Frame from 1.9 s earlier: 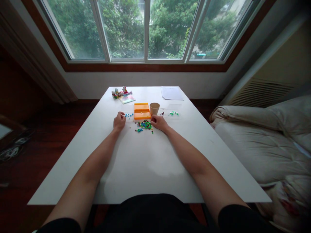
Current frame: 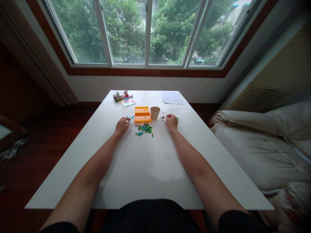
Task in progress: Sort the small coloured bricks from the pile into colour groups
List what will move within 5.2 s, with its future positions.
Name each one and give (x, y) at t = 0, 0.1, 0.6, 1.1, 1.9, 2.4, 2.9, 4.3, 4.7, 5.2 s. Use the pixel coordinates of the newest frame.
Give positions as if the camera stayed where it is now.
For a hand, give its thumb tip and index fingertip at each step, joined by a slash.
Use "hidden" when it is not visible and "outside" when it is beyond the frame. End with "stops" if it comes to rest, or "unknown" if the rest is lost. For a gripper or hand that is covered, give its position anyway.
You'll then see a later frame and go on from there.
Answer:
small green brick: hidden hidden hidden hidden hidden (150, 125) (150, 125) (151, 123) (151, 122) (162, 114)
left hand: (128, 122)/(131, 120) (129, 122)/(131, 121) (129, 122)/(131, 121) (129, 122)/(131, 121) (131, 124)/(133, 124) (132, 124)/(134, 124) (131, 125)/(134, 124) (141, 134)/(143, 133) stops
right hand: (169, 117)/(167, 117) (169, 117)/(167, 117) (167, 118)/(167, 117) (166, 118)/(166, 118) (152, 126)/(150, 126) (152, 125)/(149, 125) (151, 127)/(149, 126) (152, 125)/(151, 124) (153, 125)/(150, 123) (164, 116)/(162, 114)

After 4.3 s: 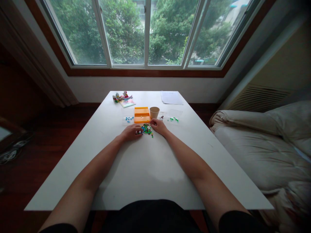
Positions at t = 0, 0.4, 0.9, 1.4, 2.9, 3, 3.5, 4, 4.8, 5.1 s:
small green brick: (151, 123) (151, 123) (162, 114) (170, 115) hidden hidden hidden hidden hidden hidden
left hand: (141, 134)/(142, 133) (141, 133)/(142, 133) (142, 133)/(143, 134) (142, 133)/(143, 134) (141, 130)/(142, 131) (141, 130)/(142, 131) stops
right hand: (152, 126)/(151, 124) (152, 125)/(150, 124) (163, 117)/(161, 115) (169, 116)/(170, 113) (164, 116)/(164, 114) (164, 116)/(164, 114) (163, 117)/(163, 115) (162, 117)/(162, 116) (160, 118)/(158, 118) (159, 118)/(158, 118)

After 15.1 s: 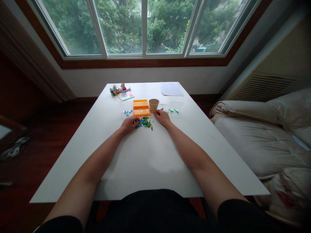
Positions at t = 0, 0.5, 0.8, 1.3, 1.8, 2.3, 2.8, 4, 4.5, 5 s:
right hand: (156, 114)/(155, 114) (156, 114)/(155, 114) (156, 114)/(154, 114) (155, 114)/(154, 114) (155, 114)/(154, 114) (159, 110)/(157, 111) (162, 109)/(160, 110) (155, 119)/(154, 119) (153, 119)/(156, 120) (168, 117)/(169, 118)

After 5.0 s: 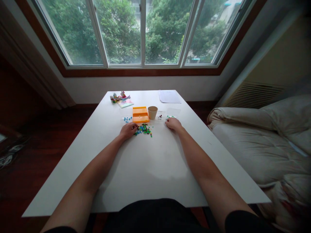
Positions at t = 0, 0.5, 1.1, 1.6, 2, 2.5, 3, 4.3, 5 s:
tiny green brick: (152, 127) (152, 127) (152, 127) (153, 126) (159, 122) (173, 116) (172, 119) hidden hidden
right hand: (167, 123)/(167, 124) (165, 119)/(165, 120) (156, 125)/(154, 126) (154, 127)/(153, 127) (159, 119)/(159, 119) (175, 115)/(175, 114) (175, 116)/(175, 113) (151, 127)/(149, 128) (155, 122)/(154, 123)

